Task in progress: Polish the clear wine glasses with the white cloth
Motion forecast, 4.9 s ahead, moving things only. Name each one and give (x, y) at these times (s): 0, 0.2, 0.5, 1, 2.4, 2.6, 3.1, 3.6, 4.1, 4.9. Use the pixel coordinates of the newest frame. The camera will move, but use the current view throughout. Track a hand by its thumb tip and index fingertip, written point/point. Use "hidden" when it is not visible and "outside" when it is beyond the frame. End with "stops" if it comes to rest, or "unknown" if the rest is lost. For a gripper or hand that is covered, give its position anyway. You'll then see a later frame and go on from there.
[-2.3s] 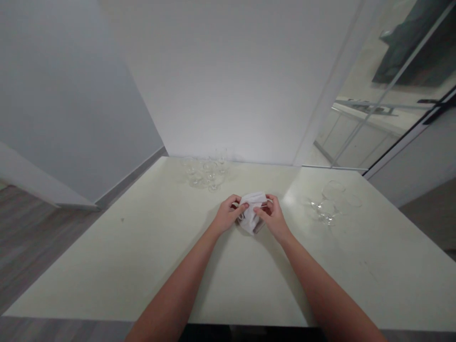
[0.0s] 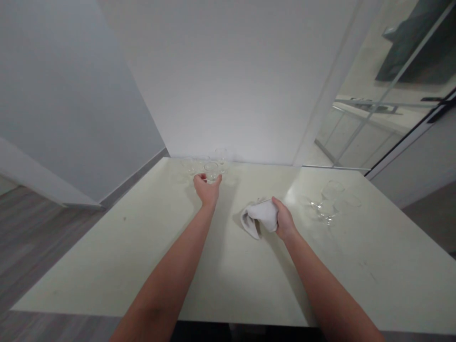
white cloth: (260, 216) (261, 213) (261, 209) (260, 218) (265, 217) (267, 211) (261, 215) (265, 209) (270, 208) (250, 218)
clear wine glass: (212, 174) (213, 175) (242, 200) (251, 209) (256, 214) (258, 211) (258, 209) (258, 209) (258, 211) (243, 211)
left hand: (220, 176)/(205, 176) (224, 179)/(210, 178) (249, 206)/(239, 198) (259, 219)/(260, 212) (253, 208)/(257, 202) (253, 208)/(255, 204) (254, 210)/(254, 201) (253, 213)/(257, 203) (256, 216)/(258, 197) (253, 211)/(251, 199)
right hand: (271, 198)/(268, 202) (276, 196)/(270, 197) (280, 200)/(267, 199) (253, 218)/(256, 202) (260, 206)/(258, 201) (261, 206)/(259, 204) (258, 210)/(265, 195) (260, 208)/(263, 199) (259, 205)/(258, 197) (247, 221)/(249, 200)

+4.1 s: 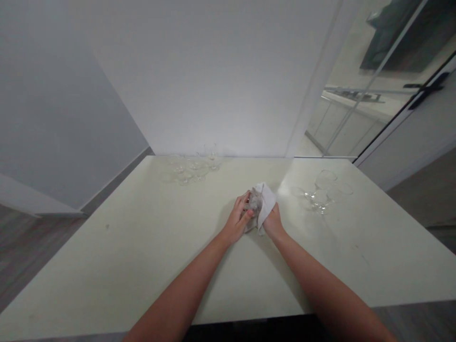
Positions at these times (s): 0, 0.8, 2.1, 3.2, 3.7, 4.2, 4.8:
white cloth: (265, 202) (245, 214) (242, 218) (250, 213) (276, 199) (255, 205) (259, 204)
clear wine glass: (254, 206) (237, 208) (233, 205) (235, 200) (230, 195) (243, 207) (244, 208)
left hand: (251, 211)/(252, 192) (248, 207)/(246, 194) (233, 199)/(236, 196) (241, 204)/(236, 191) (238, 202)/(223, 183) (249, 214)/(249, 193) (250, 215)/(250, 192)
right hand: (253, 200)/(252, 192) (242, 218)/(243, 196) (240, 220)/(238, 216) (253, 217)/(242, 200) (302, 186)/(286, 180) (246, 214)/(253, 189) (254, 205)/(249, 195)

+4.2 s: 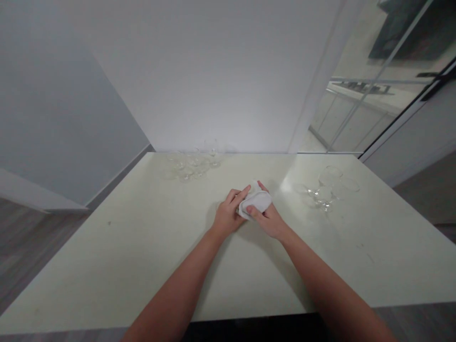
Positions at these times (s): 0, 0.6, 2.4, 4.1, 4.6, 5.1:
white cloth: (256, 202) (260, 201) (253, 206) (399, 223) (306, 225) (275, 205)
clear wine glass: (244, 204) (244, 206) (251, 201) (372, 207) stops
clear wine glass: (191, 166) (191, 166) (191, 166) (191, 166) (193, 163) (222, 173)
left hand: (250, 211)/(250, 189) (251, 212)/(251, 189) (244, 203)/(249, 187) (205, 172)/(193, 160) (210, 159)/(198, 147) (236, 182)/(220, 158)
right hand: (247, 211)/(254, 186) (256, 202)/(251, 192) (245, 213)/(248, 193) (385, 219)/(425, 213) (308, 226)/(308, 221) (279, 189)/(278, 190)

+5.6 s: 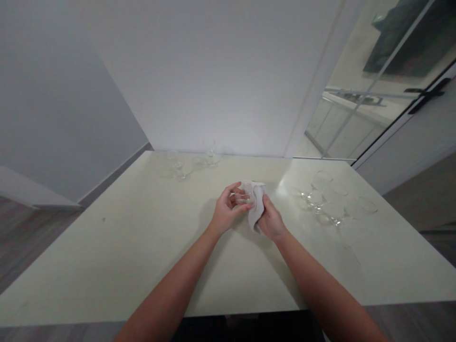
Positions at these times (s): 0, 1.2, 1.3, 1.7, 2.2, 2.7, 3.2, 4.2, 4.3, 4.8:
white cloth: (256, 204) (259, 220) (259, 222) (258, 217) (260, 210) (255, 210) (247, 211) (262, 214) (263, 214) (256, 216)
clear wine glass: (241, 199) (247, 224) (245, 216) (245, 223) (241, 205) (242, 203) (240, 204) (255, 211) (255, 210) (251, 216)
left hand: (250, 206)/(240, 186) (251, 225)/(258, 210) (249, 218)/(254, 204) (248, 226)/(255, 211) (243, 201)/(238, 194) (238, 197)/(235, 193) (247, 204)/(236, 195) (252, 208)/(255, 197) (254, 209)/(255, 197) (250, 213)/(258, 200)

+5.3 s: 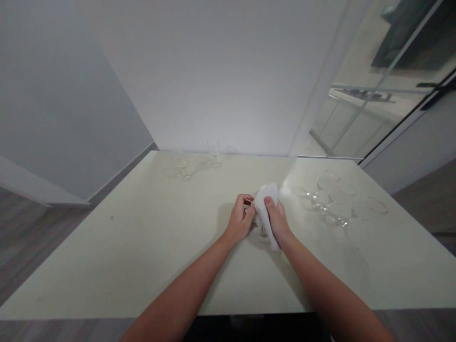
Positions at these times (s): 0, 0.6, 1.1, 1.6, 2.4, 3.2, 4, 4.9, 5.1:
white cloth: (265, 211) (268, 212) (269, 209) (257, 212) (252, 217) (252, 216) (273, 201) (266, 208) (265, 210)
clear wine glass: (259, 215) (260, 213) (261, 212) (254, 202) (245, 197) (245, 197) (250, 206) stops
left hand: (256, 205)/(255, 201) (254, 208)/(259, 200) (258, 208)/(261, 198) (248, 197)/(251, 190) (249, 200)/(243, 188) (249, 202)/(242, 187) (261, 213)/(255, 192) (258, 214)/(262, 194) (257, 213)/(260, 193)
right hand: (266, 198)/(260, 199) (271, 194)/(265, 194) (269, 195)/(264, 196) (249, 211)/(248, 199) (249, 214)/(248, 218) (250, 213)/(251, 219) (288, 191)/(268, 184) (268, 201)/(258, 195) (268, 201)/(259, 193)

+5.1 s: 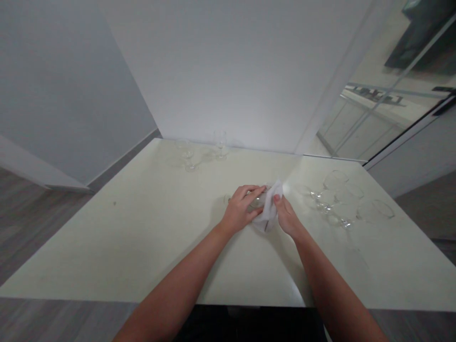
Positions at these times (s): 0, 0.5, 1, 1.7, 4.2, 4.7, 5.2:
white cloth: (270, 205) (267, 200) (280, 200) (261, 199) hidden hidden hidden
clear wine glass: (254, 202) (254, 205) (264, 198) (259, 202) (322, 169) (320, 172) (319, 175)
left hand: (262, 208)/(266, 188) (260, 208)/(264, 190) (268, 208)/(263, 189) (259, 198)/(263, 191) (328, 171)/(318, 158) (322, 170)/(316, 158) (297, 164)/(295, 149)
right hand: (274, 196)/(264, 188) (260, 202)/(262, 194) (279, 197)/(279, 187) (252, 208)/(259, 192) unknown

